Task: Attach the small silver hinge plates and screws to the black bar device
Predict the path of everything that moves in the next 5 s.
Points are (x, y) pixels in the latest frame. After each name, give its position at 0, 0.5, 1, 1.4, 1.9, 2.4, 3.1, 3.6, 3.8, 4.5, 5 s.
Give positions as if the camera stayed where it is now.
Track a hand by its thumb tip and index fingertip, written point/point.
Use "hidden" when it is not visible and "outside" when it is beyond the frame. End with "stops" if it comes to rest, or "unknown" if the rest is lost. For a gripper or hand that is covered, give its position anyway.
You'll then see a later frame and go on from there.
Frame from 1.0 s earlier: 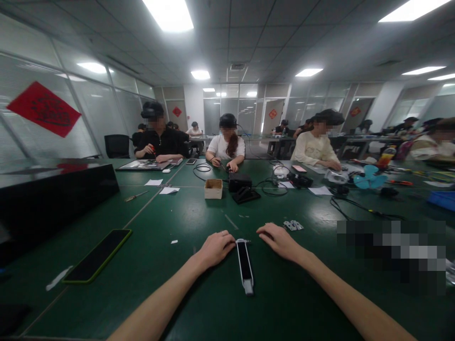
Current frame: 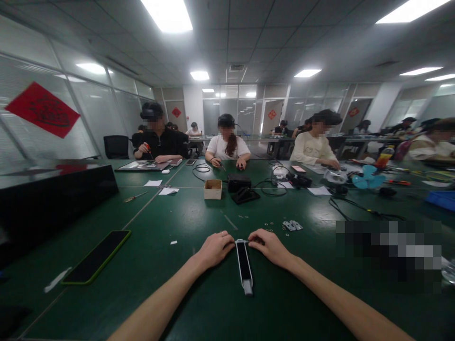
right hand: (250, 244)/(249, 241) (249, 244)/(248, 241) (249, 244)/(247, 242) (248, 244)/(247, 242) (247, 244)/(246, 241) (249, 245)/(246, 241) (281, 244)/(279, 245) (257, 240)/(255, 242) (252, 241)/(250, 243) (251, 240)/(246, 240) (251, 240)/(248, 238)

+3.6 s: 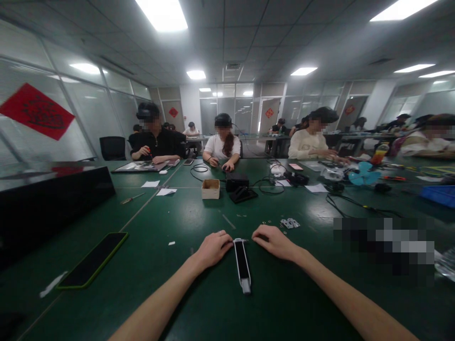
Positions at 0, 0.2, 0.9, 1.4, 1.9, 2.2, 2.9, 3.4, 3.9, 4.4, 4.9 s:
left hand: (232, 244)/(232, 245) (232, 244)/(233, 245) (232, 244)/(233, 245) (232, 244)/(233, 245) (231, 244)/(232, 245) (232, 244)/(233, 245) (232, 245)/(233, 245) (233, 245)/(234, 239) (238, 246)/(243, 244) (235, 244)/(239, 241) (227, 245)/(230, 243)
right hand: (255, 239)/(253, 241) (250, 240)/(247, 242) (249, 240)/(244, 239) (249, 239)/(245, 237) (249, 241)/(246, 236) (269, 225)/(265, 224) (273, 237)/(274, 240) (254, 235)/(251, 234) (244, 244)/(242, 245) (245, 239)/(244, 240) (251, 243)/(246, 241)

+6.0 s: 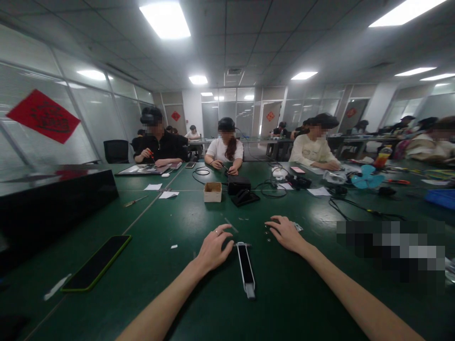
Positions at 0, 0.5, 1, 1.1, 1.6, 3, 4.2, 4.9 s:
left hand: (232, 243)/(234, 237) (230, 243)/(233, 228) (233, 247)/(239, 228) (235, 248)/(242, 231) (240, 251)/(245, 246) (232, 248)/(236, 246) (233, 245)/(227, 248) (233, 246)/(223, 260)
right hand: (272, 228)/(266, 223) (272, 231)/(271, 232) (259, 235)/(257, 235) (253, 240)/(251, 239) (246, 247)/(247, 248) (253, 246)/(250, 246) (274, 228)/(270, 226) (275, 228)/(272, 228)

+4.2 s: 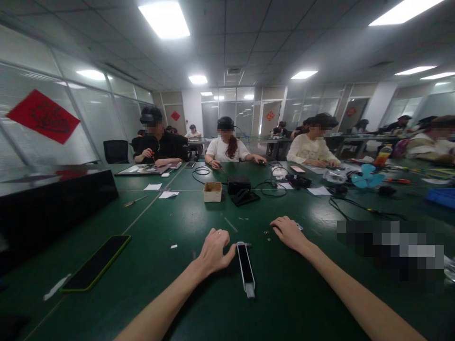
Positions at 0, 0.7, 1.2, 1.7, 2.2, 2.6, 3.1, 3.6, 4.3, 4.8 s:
left hand: (233, 245)/(227, 248) (232, 246)/(223, 260) (231, 244)/(224, 257) (240, 249)/(240, 247) (241, 251)/(243, 247) (236, 248)/(237, 246) (229, 250)/(231, 246) stops
right hand: (274, 227)/(270, 226) (275, 228)/(272, 228) (269, 228)/(265, 225) (243, 246)/(245, 245) (243, 247)/(245, 245) (245, 244)/(245, 249) (250, 243)/(252, 249) (256, 236)/(257, 243) (254, 241)/(255, 247) (252, 245)/(252, 249)

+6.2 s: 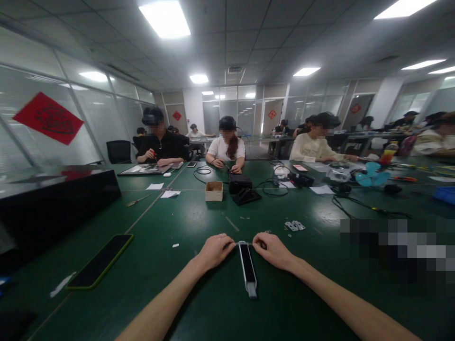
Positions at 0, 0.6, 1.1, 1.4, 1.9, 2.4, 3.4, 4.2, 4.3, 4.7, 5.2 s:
left hand: (235, 244)/(234, 248) (236, 246)/(236, 247) (238, 246)/(237, 245) (238, 246)/(237, 245) (238, 245)/(237, 244) (241, 247)/(242, 243) (232, 244)/(235, 241) stops
right hand: (253, 244)/(254, 247) (253, 244)/(253, 247) (271, 232)/(265, 231) (273, 232)/(271, 234) (273, 229)/(273, 233) (254, 241)/(254, 245) (255, 243)/(253, 243) (253, 245)/(251, 246) (253, 245)/(251, 246) (261, 236)/(258, 236) (275, 234)/(272, 234)

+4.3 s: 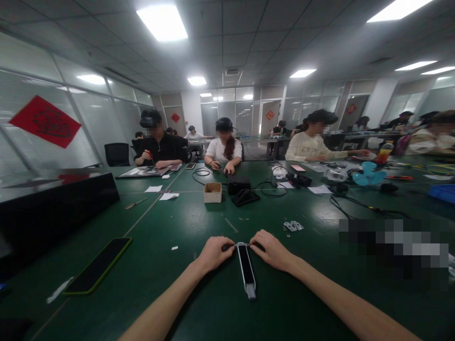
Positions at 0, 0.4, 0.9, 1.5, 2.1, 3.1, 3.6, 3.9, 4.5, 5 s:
left hand: (233, 248)/(236, 247) (234, 248)/(236, 246) (233, 248)/(236, 245) (233, 247)/(236, 243) (233, 244)/(235, 239) (243, 253)/(244, 250) (233, 247)/(236, 244) (227, 247)/(229, 245) (233, 249)/(234, 247) (235, 247)/(236, 246)
right hand: (252, 246)/(250, 247) (259, 237)/(256, 237) (274, 235)/(271, 235) (274, 232)/(273, 235) (270, 234)/(271, 236) (246, 251)/(246, 249) (252, 245)/(249, 243) (258, 243)/(255, 240) (252, 246)/(250, 246) (266, 229)/(263, 228)

